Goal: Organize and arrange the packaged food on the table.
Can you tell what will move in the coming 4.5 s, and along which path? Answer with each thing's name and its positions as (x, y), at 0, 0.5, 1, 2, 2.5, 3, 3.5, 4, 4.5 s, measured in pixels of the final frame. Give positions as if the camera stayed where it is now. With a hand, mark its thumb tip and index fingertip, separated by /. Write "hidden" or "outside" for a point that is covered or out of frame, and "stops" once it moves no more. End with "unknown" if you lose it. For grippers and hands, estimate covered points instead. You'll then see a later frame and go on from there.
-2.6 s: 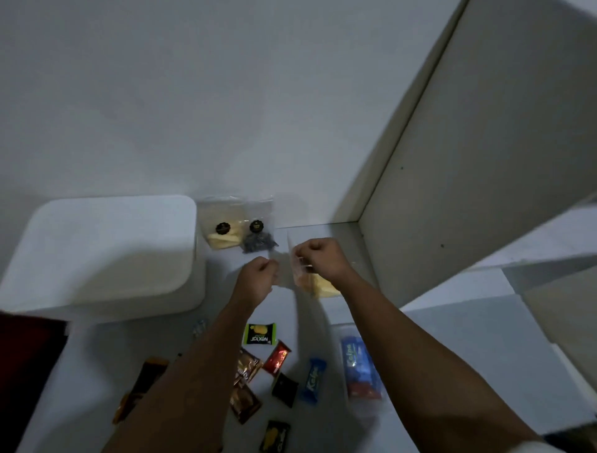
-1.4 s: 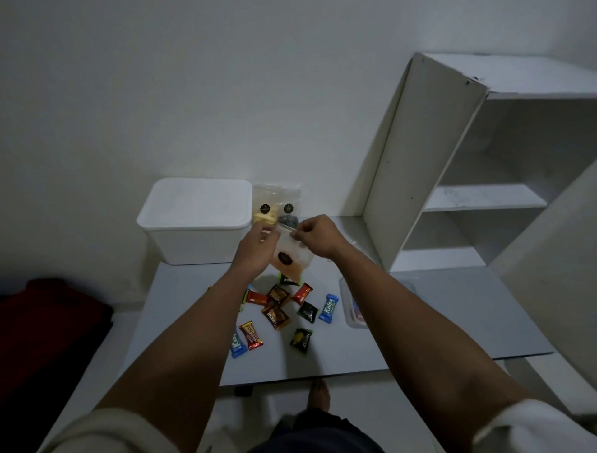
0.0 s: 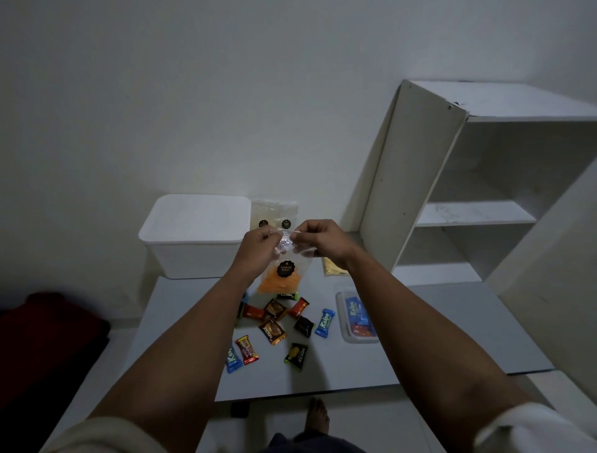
clear bag of orange snacks: (285, 268) (282, 270) (281, 266) (284, 262) (285, 261) (301, 261) (289, 261) (285, 265) (288, 260)
left hand: (278, 232)/(286, 239) (281, 234)/(285, 238) (277, 232)/(282, 236) (270, 224)/(280, 234) (280, 224)/(285, 234) (290, 221)/(282, 238) (283, 230)/(288, 238) (283, 233)/(289, 241) (285, 221)/(290, 234)
right hand: (292, 237)/(295, 241) (295, 240)/(296, 241) (304, 233)/(302, 238) (303, 233)/(303, 238) (298, 233)/(299, 239) (303, 233)/(302, 239) (293, 236)/(292, 239) stops

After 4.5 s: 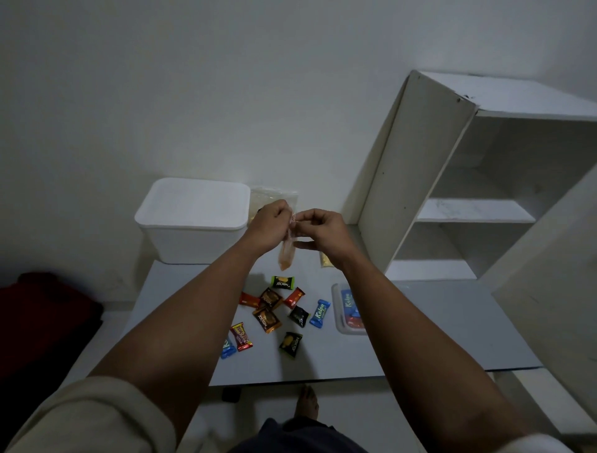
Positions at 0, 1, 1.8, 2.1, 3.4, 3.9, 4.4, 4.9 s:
clear bag of orange snacks: (287, 248) (309, 232) (312, 215) (306, 213) stops
clear bag of yellow sticks: (326, 261) (326, 261) (326, 261) (326, 261) (323, 250) (309, 252) (321, 262) (356, 279)
left hand: (286, 210)/(290, 222) (300, 219)/(298, 209) (305, 222)/(307, 222) (301, 225)/(304, 227) (314, 251)/(303, 246) (296, 237)/(292, 246) (316, 253)/(310, 267) (358, 248)/(359, 250)
right hand: (295, 229)/(294, 225) (325, 226)/(323, 227) (319, 220)/(317, 221) (313, 216)/(311, 214) (332, 230)/(337, 235) (319, 227)/(320, 234) (335, 251)/(329, 243) (372, 251)/(368, 254)

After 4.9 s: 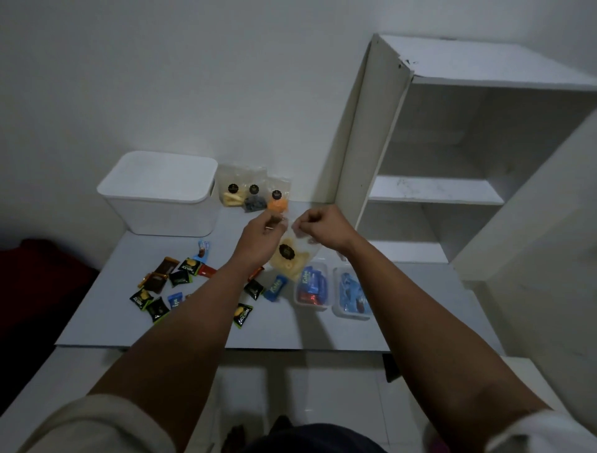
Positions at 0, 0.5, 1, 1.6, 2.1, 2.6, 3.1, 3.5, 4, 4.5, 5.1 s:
clear bag of yellow sticks: (290, 254) (304, 271) (277, 273) (214, 237) (179, 232) (177, 213) (187, 209) (187, 209) (200, 204) (192, 210) (191, 214)
left hand: (283, 222)/(286, 224) (295, 228)/(295, 241) (270, 229)/(273, 244) (210, 199)/(209, 205) (178, 194)/(182, 202) (177, 179)/(181, 187) (174, 169)/(181, 190) (174, 167)/(179, 186) (188, 171)/(190, 189) (184, 171)/(195, 182) (191, 179)/(196, 192)
right hand: (301, 226)/(296, 229) (312, 232)/(311, 234) (280, 230)/(280, 234) (223, 206)/(225, 209) (192, 198)/(198, 204) (190, 179)/(192, 186) (195, 176)/(200, 182) (207, 178)/(203, 181) (201, 180)/(201, 179) (189, 183)/(189, 179) (193, 186)/(197, 191)

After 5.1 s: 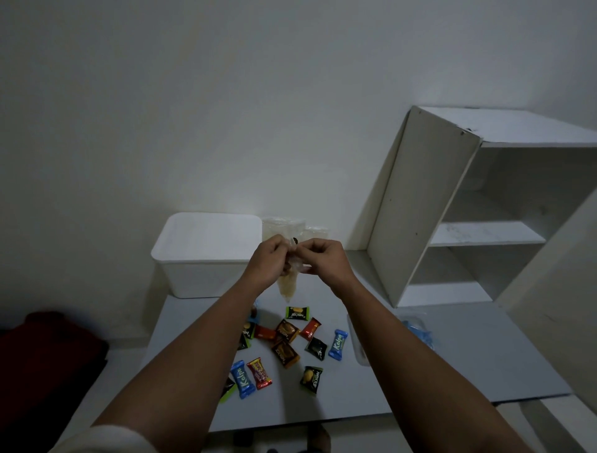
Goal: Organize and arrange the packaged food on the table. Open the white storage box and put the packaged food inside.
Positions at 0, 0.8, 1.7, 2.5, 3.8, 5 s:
clear bag of yellow sticks: (289, 276) (298, 266) (319, 257) (340, 256) (337, 247) (337, 247)
left hand: (284, 241)/(290, 254) (301, 240)/(299, 255) (316, 241)/(318, 248) (334, 252)/(327, 250) (323, 251)/(322, 255) (162, 248)/(162, 256)
right hand: (294, 248)/(293, 253) (307, 239)/(306, 246) (326, 245)/(322, 245) (350, 247)/(345, 242) (339, 250)/(347, 247) (253, 242)/(256, 244)

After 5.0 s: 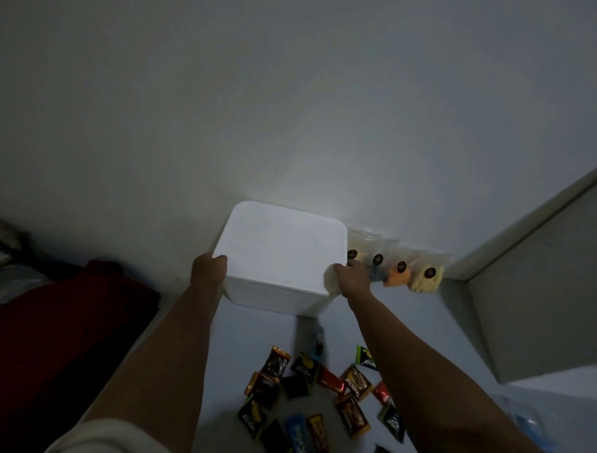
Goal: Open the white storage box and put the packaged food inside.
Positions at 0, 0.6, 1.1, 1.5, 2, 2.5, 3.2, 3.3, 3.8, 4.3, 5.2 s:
white storage box lid: (282, 246) (285, 226) (402, 297) (416, 325) (400, 316) stops
clear bag of dark snacks: (377, 263) (377, 263) (377, 263) (377, 263) (377, 263) (377, 263) (377, 263) (377, 263) (377, 263) (377, 263) (386, 255)
left hand: (225, 258)/(223, 264) (215, 247)/(217, 245) (337, 324)/(337, 302) (359, 340)/(361, 333) (353, 325)/(348, 317) (363, 322)/(356, 306) (343, 350)/(333, 332) (332, 353)/(324, 338) (348, 336)/(340, 315) (373, 269)/(334, 263) (365, 247)/(344, 237)
right hand: (336, 267)/(338, 266) (353, 250)/(356, 244) (483, 347)/(476, 335) (496, 361)/(490, 355) (462, 335)/(459, 333) (450, 332)/(454, 333) (430, 337)/(428, 330) (421, 343)/(418, 336) (388, 338)/(391, 331) (383, 265)/(397, 265) (394, 252)/(408, 241)

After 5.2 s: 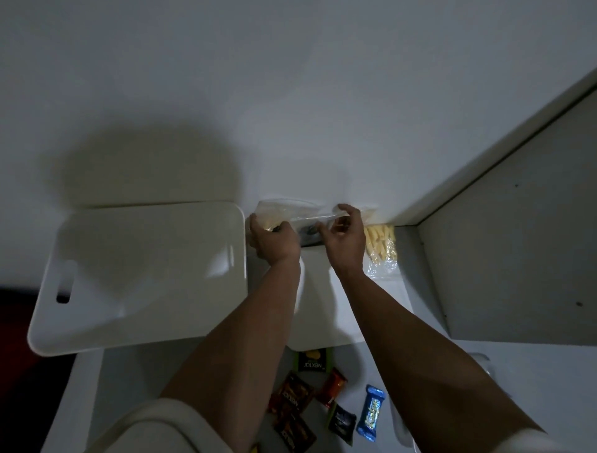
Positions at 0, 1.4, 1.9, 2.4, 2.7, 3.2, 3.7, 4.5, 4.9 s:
clear bag of yellow sticks: (381, 248) (381, 248) (381, 248) (381, 248) (381, 248) (381, 248) (381, 248) (391, 244) (397, 230)
clear bag of pale yellow snacks: (271, 220) (126, 247) (156, 256) (160, 274) (146, 269) stops
clear bag of dark snacks: (312, 230) (188, 243) (179, 246) stops
left hand: (282, 227)/(255, 216) (56, 256)/(73, 247) (112, 250)/(116, 241) (124, 263)/(96, 253) (154, 244)/(164, 245) (335, 275)/(327, 259) (349, 280)/(327, 242) (347, 253)/(348, 244) (342, 226)/(342, 238)
right hand: (320, 227)/(337, 208) (207, 215)/(193, 210) (172, 229)/(168, 233) (185, 234)/(202, 231) (221, 232)/(222, 222) (403, 274)/(399, 265) (397, 261)/(406, 256) (384, 269)/(385, 273) (397, 240)/(393, 233)

